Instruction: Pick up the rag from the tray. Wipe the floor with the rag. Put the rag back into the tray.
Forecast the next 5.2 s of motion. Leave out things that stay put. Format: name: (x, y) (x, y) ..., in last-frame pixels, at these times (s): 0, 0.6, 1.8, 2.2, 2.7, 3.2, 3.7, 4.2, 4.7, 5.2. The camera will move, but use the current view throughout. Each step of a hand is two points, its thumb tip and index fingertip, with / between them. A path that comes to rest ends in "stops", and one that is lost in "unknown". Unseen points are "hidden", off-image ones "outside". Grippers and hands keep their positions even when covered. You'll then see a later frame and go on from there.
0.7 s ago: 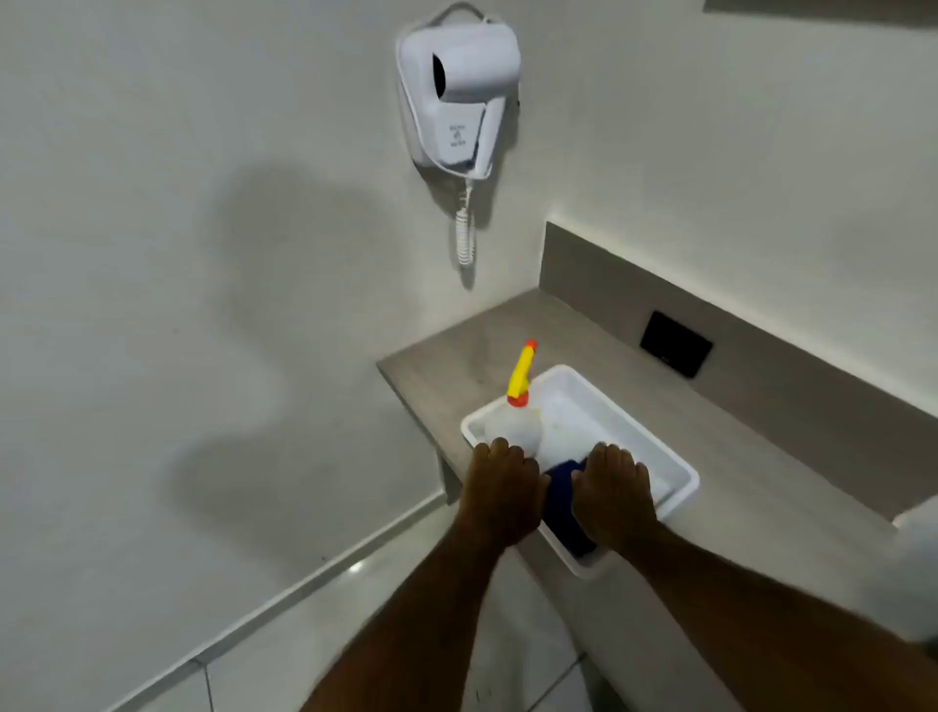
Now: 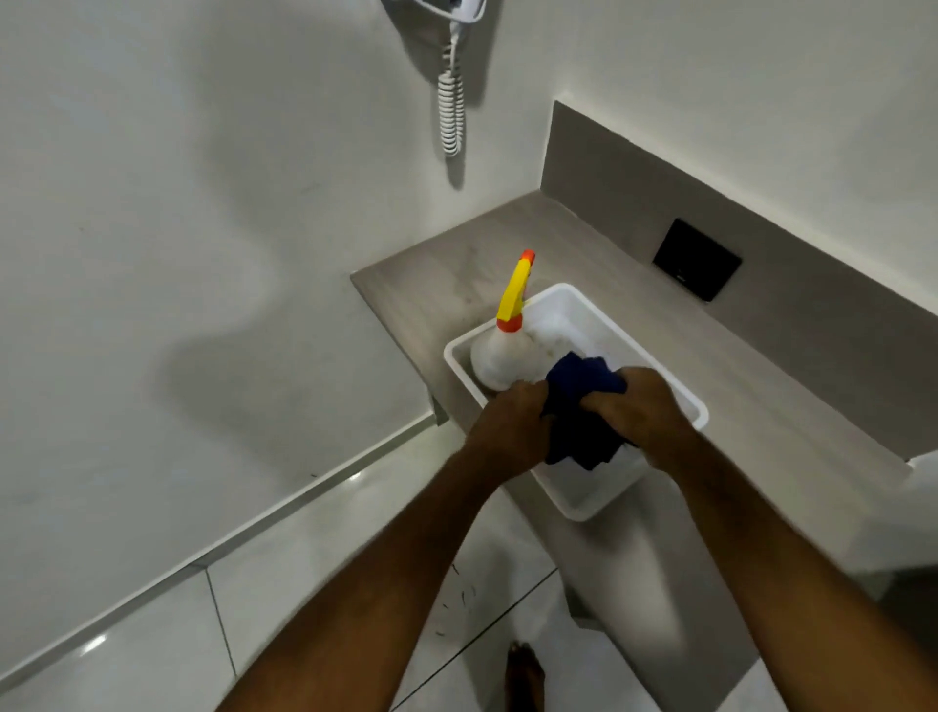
blue rag: (582, 411) (427, 611) (467, 606) (438, 638) (435, 636) (449, 637) (450, 664) (435, 632) (378, 688) (248, 638)
left hand: (553, 415)/(551, 404) (352, 644)/(321, 604) (393, 660)/(375, 589) (392, 660)/(373, 589) (390, 660)/(372, 590) (391, 662)/(368, 592) (391, 663)/(365, 592) (390, 663)/(366, 591) (369, 649)/(345, 634) (276, 648)/(305, 635)
right hand: (582, 402)/(593, 393) (432, 619)/(440, 601) (467, 630)/(461, 597) (439, 675)/(425, 637) (446, 661)/(423, 640) (456, 653)/(440, 639) (466, 687)/(435, 668) (449, 643)/(428, 637) (384, 680)/(385, 660) (244, 659)/(290, 586)

